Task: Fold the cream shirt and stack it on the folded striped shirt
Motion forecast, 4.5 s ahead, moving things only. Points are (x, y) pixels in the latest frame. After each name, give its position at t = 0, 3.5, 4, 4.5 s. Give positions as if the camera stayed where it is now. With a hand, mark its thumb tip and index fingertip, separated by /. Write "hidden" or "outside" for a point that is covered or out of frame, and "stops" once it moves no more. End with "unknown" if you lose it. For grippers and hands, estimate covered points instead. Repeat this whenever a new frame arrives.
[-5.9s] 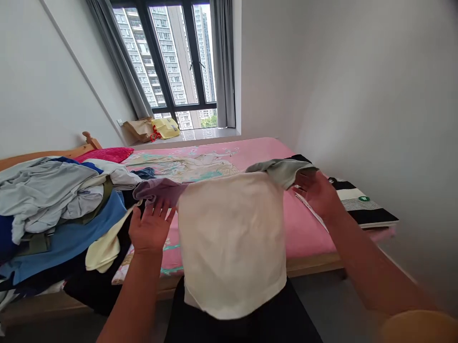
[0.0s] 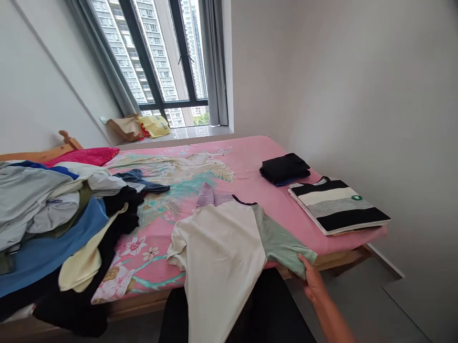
cream shirt with purple and green sleeves: (223, 252) (206, 243) (210, 232) (215, 225)
right hand: (297, 255)/(299, 254) (176, 194)/(177, 192) (231, 225)/(229, 220) (264, 209)/(266, 215)

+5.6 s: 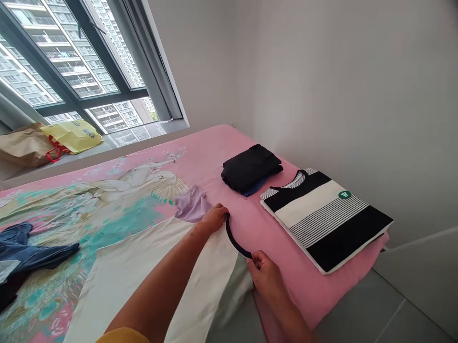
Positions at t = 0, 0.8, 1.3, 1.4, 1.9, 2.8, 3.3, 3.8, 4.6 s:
cream shirt with purple and green sleeves: (192, 291) (171, 293) (171, 293) (171, 293) (171, 293) (171, 293) (171, 293) (163, 306) (160, 306)
left hand: (224, 213)/(229, 212) (93, 269)/(96, 261) (131, 256)/(132, 243) (130, 252)/(129, 241) (133, 246)/(129, 236) outside/(90, 341) outside outside outside
right hand: (248, 259)/(250, 265) (216, 221)/(217, 216) (213, 232)/(214, 221) (214, 229)/(216, 218) (193, 223)/(196, 211) (234, 268)/(241, 245) outside/(274, 329) outside outside

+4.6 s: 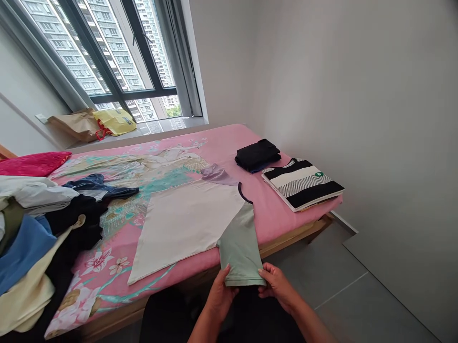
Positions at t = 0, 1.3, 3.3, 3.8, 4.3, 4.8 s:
cream shirt with purple and green sleeves: (195, 219) (197, 219) (195, 220) (192, 209) stops
left hand: (230, 266)/(235, 265) (225, 276)/(228, 279) (127, 282)/(136, 272) (146, 230)/(147, 234) unknown
right hand: (257, 269)/(261, 276) (254, 272)/(257, 273) (251, 251)/(251, 247) (228, 181)/(230, 185) (245, 205)/(246, 203) (240, 209)/(244, 211)

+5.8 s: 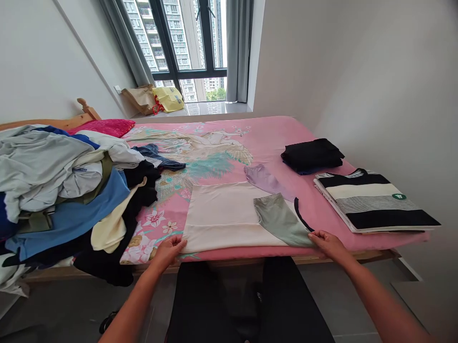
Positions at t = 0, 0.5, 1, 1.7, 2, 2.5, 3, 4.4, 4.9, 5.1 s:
left hand: (189, 240)/(182, 244) (192, 244)/(187, 247) (185, 244)/(182, 231) (219, 239)/(224, 229) (258, 242)/(266, 232) (219, 241)/(214, 225) (267, 232)/(274, 223) (189, 241)/(187, 229) (191, 232)/(186, 233) (195, 237)/(186, 241)

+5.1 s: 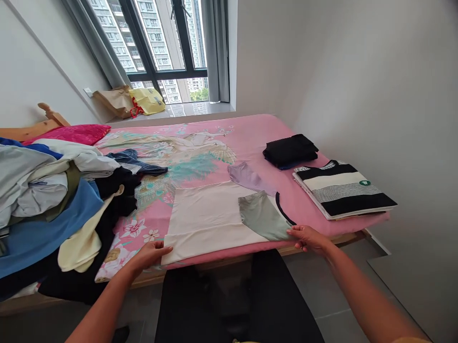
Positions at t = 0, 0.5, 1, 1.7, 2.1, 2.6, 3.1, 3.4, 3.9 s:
left hand: (176, 245)/(168, 250) (171, 253)/(166, 260) (171, 247)/(170, 247) (200, 258)/(211, 251) (205, 253)/(208, 242) (244, 233)/(252, 222) (256, 219)/(257, 209) (257, 214)/(252, 201) (265, 204)/(268, 193)
right hand: (286, 231)/(290, 233) (286, 231)/(290, 234) (284, 233)/(292, 237) (243, 248)/(234, 244) (224, 253)/(221, 239) (259, 227)/(255, 216) (258, 207)/(261, 196) (257, 208)/(262, 195) (270, 190)/(264, 189)

